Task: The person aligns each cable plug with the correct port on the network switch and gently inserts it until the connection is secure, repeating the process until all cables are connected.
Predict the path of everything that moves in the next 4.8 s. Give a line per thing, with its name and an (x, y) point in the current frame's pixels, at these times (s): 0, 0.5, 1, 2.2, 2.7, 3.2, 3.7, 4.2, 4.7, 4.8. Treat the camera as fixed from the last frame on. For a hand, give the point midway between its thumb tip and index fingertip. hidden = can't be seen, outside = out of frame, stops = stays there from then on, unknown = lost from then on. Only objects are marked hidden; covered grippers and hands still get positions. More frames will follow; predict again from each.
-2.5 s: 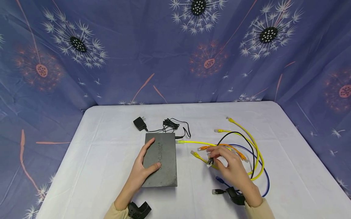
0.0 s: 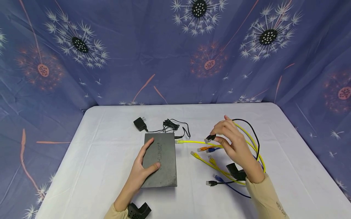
black ethernet cable: (259, 148) (266, 146) (264, 155) (259, 155) (257, 155) (258, 155) (259, 157) (257, 157) (255, 157) (253, 157)
right hand: (216, 137) (218, 130) (206, 141) (195, 143) (191, 142) (190, 142) (190, 141) (189, 141) (186, 140) (186, 139)

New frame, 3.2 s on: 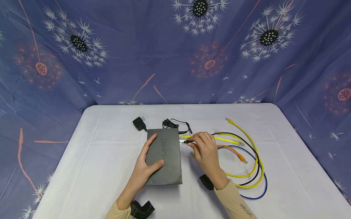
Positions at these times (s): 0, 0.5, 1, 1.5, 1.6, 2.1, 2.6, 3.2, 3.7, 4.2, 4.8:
dark gray network switch: (163, 156) (164, 157) (164, 157) (164, 156) (163, 155) (164, 153) (163, 153) (162, 152) stops
black ethernet cable: (258, 156) (259, 158) (257, 158) (255, 158) (253, 158) (252, 157) (250, 156) (246, 155) stops
left hand: (163, 147) (164, 149) (164, 148) (164, 148) (164, 147) (163, 145) (162, 144) (161, 143) stops
right hand: (190, 142) (190, 141) (188, 142) (186, 141) (185, 140) (186, 140) (187, 140) (195, 143) (201, 145) (204, 148) (205, 150)

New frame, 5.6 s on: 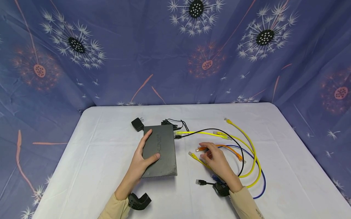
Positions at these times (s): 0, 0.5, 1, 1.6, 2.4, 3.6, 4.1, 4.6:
right hand: (203, 151) (202, 152) (203, 153) (204, 153) (205, 153) (198, 152) (195, 151) (190, 148)

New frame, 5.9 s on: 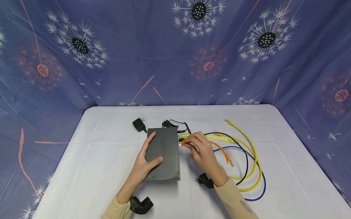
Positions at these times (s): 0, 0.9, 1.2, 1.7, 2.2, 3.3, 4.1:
right hand: (186, 144) (188, 145) (187, 144) (187, 143) (187, 144) (192, 145) (199, 155)

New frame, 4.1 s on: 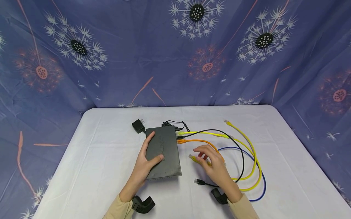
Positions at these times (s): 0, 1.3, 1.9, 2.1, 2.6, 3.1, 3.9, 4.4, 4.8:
blue ethernet cable: (264, 177) (264, 177) (264, 177) (264, 177) (264, 177) (264, 177) (258, 176) (255, 178) (252, 180)
right hand: (198, 156) (206, 158) (209, 155) (208, 154) (208, 154) (207, 156) (203, 158) (199, 162) (195, 165)

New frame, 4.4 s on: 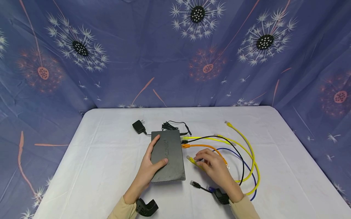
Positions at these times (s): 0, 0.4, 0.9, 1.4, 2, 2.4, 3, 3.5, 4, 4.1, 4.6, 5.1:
blue ethernet cable: (255, 179) (253, 181) (252, 182) (251, 183) stops
right hand: (199, 163) (195, 166) (195, 163) (195, 159) (196, 159) (198, 158) (198, 157) (197, 153) (193, 153) stops

